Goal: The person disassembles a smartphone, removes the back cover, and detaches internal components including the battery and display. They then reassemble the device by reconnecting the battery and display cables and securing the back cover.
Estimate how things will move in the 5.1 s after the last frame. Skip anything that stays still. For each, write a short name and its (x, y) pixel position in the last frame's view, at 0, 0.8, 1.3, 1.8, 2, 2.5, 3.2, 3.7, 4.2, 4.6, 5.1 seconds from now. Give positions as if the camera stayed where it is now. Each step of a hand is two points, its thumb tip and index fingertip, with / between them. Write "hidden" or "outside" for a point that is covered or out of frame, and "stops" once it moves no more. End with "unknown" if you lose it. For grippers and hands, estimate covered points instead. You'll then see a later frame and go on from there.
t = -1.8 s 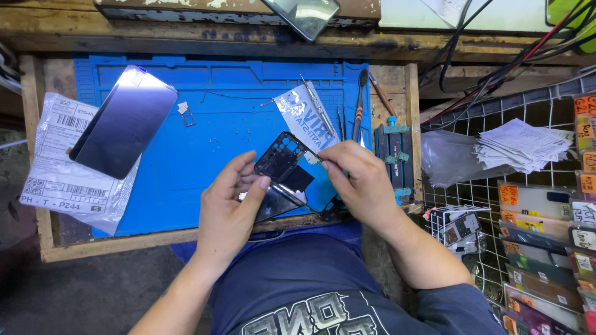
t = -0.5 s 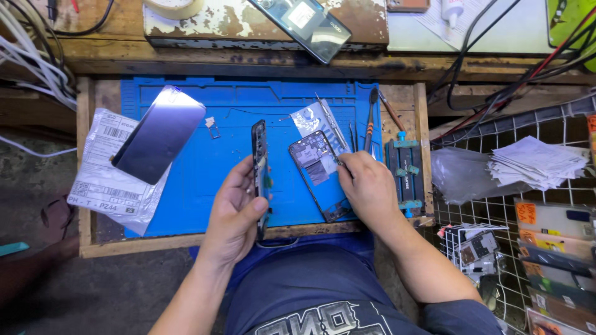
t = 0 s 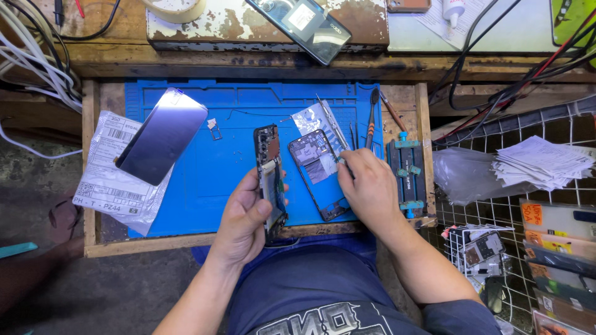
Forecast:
opened smartphone body with exposed battery: (271, 182) (233, 189) (233, 193) (237, 193) (237, 193) (236, 193) (236, 195) (232, 198) (216, 201) (233, 166) (246, 102)
black plastic phone midframe: (321, 175) (322, 180) (321, 187) (319, 187) (312, 180) (316, 178) (316, 165) stops
left hand: (264, 204)/(274, 164) (234, 219)/(233, 174) (233, 222)/(233, 175) (236, 222)/(237, 178) (236, 221)/(238, 177) (236, 221)/(238, 178) (236, 221)/(239, 179) (232, 222)/(233, 181) (220, 218)/(213, 188) (234, 180)/(231, 151) (249, 115)/(245, 85)
right hand: (339, 165)/(342, 154) (340, 166)/(337, 156) (332, 175)/(326, 167) (331, 174)/(325, 166) (332, 171)/(329, 163) (334, 167)/(335, 161) (332, 158)/(337, 162) (331, 155)/(339, 161) (326, 152)/(336, 155) (450, 246)/(440, 237) outside

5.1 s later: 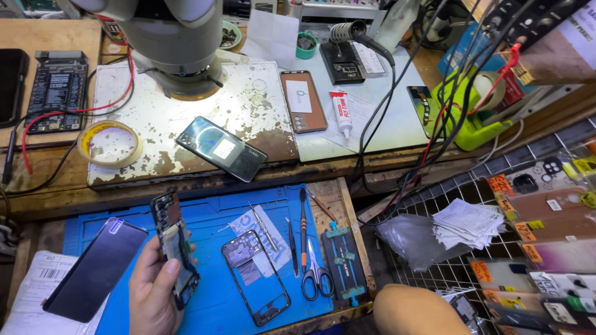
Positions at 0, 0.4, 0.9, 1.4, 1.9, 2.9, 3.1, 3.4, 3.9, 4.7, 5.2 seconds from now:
opened smartphone body with exposed battery: (174, 248) (191, 216) (203, 215) (232, 229) (228, 227) (229, 233) (229, 234) (229, 234) (227, 233) (220, 241) (218, 237)
left hand: (176, 260)/(175, 232) (194, 230)/(190, 203) (212, 230)/(197, 194) (242, 250)/(222, 207) (251, 251)/(218, 208) (252, 257)/(218, 213) (252, 257)/(217, 213) (252, 256)/(216, 213) (251, 256)/(214, 213) (182, 248)/(237, 225) (183, 249)/(236, 226)
right hand: (415, 262)/(410, 251) (425, 230)/(419, 217) (318, 232)/(310, 220) (245, 231)/(239, 228) (247, 230)/(244, 228) (247, 233)/(248, 235) (248, 235)/(248, 235) (248, 235)/(248, 237) (248, 234)/(249, 236) (250, 224)/(246, 205) (254, 220)/(250, 203)

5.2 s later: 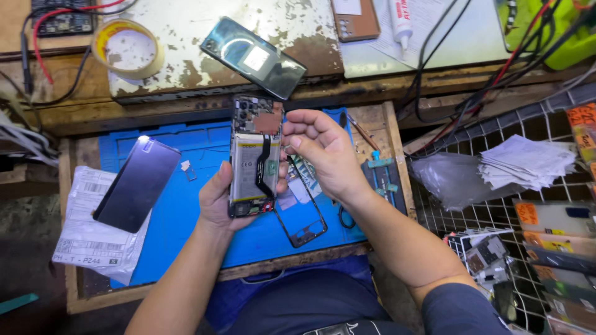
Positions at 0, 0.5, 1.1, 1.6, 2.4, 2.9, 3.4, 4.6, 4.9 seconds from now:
opened smartphone body with exposed battery: (255, 156) (217, 144) (223, 146) (217, 145) (218, 146) (264, 164) (274, 169) (260, 156) (259, 156)
left hand: (219, 167)/(274, 146) (185, 160)/(229, 125) (192, 169)/(234, 132) (188, 165)/(228, 130) (188, 166)/(230, 131) (233, 175)/(278, 154) (249, 182)/(285, 155) (285, 172)/(247, 135) (287, 173)/(248, 135)
right hand: (294, 140)/(289, 120) (266, 180)/(263, 177) (261, 182)/(264, 177) (260, 179)/(263, 177) (267, 176)/(264, 172) (293, 145)/(287, 136) (293, 145)/(292, 142) (282, 157)/(282, 154) (283, 157)/(283, 155)

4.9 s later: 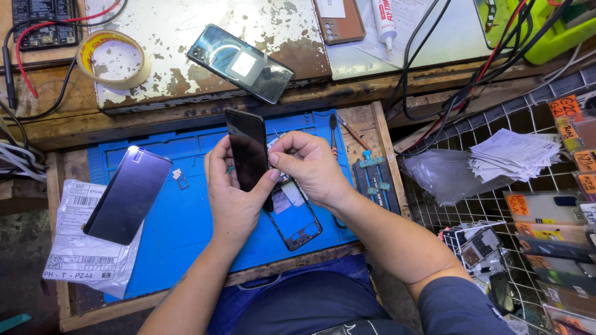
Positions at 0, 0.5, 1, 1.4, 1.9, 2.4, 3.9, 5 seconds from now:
opened smartphone body with exposed battery: (249, 156) (248, 157) (247, 156) (268, 141) (313, 118) (305, 111) (243, 134) (240, 134)
left hand: (278, 172)/(236, 135) (278, 172)/(236, 135) (279, 170)/(225, 138) (296, 165)/(228, 126) (338, 149)/(275, 103) (331, 140)/(266, 96) (205, 133)/(260, 122) (202, 135)/(257, 124)
right hand: (273, 157)/(273, 154) (272, 155)/(272, 155) (275, 152)/(276, 153) (299, 142)/(301, 140) (337, 129)/(315, 98) (332, 118)/(317, 98) (307, 126)/(299, 127) (288, 135)/(284, 124)

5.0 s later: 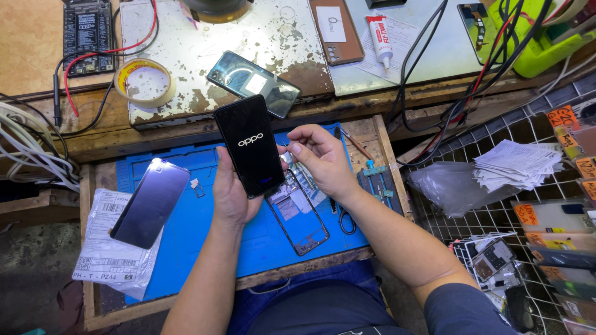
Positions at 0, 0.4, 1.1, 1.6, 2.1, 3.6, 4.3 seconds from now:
opened smartphone body with exposed battery: (250, 146) (261, 141) (287, 146) (291, 145) (278, 144) (246, 129) (248, 129)
left hand: (215, 147)/(266, 137) (252, 159)/(264, 134) (282, 162)/(280, 141) (288, 164)/(283, 140) (277, 160)/(270, 137) (250, 148)/(239, 131) (255, 150)/(239, 130)
right hand: (294, 147)/(290, 137) (292, 158)/(283, 138) (314, 129)/(310, 115) (310, 135)/(309, 127) (310, 138)/(313, 125) (289, 174)/(284, 163) (292, 164)/(291, 157)

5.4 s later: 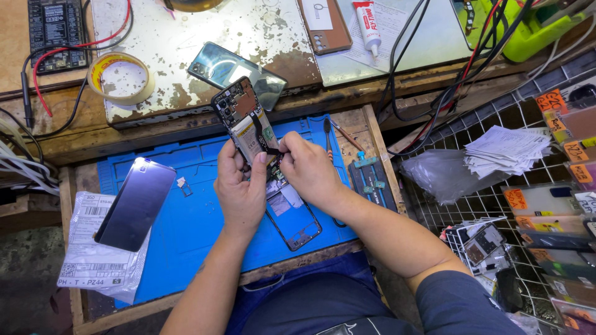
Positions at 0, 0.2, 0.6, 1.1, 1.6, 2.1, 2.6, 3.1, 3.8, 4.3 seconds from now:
opened smartphone body with exposed battery: (248, 128) (237, 126) (211, 124) (213, 142) (216, 146) stops
left hand: (263, 155)/(241, 135) (252, 152)/(233, 132) (235, 145)/(207, 134) (244, 149)/(231, 138) (245, 151)/(241, 141) stops
right hand: (285, 153)/(284, 146) (281, 153)/(280, 144) (279, 150)/(274, 142) (284, 143)/(273, 129) (286, 145)/(270, 125) (290, 138)/(277, 127) (292, 140)/(275, 128) (294, 136)/(277, 129) (297, 137)/(274, 127) (304, 127)/(275, 127)

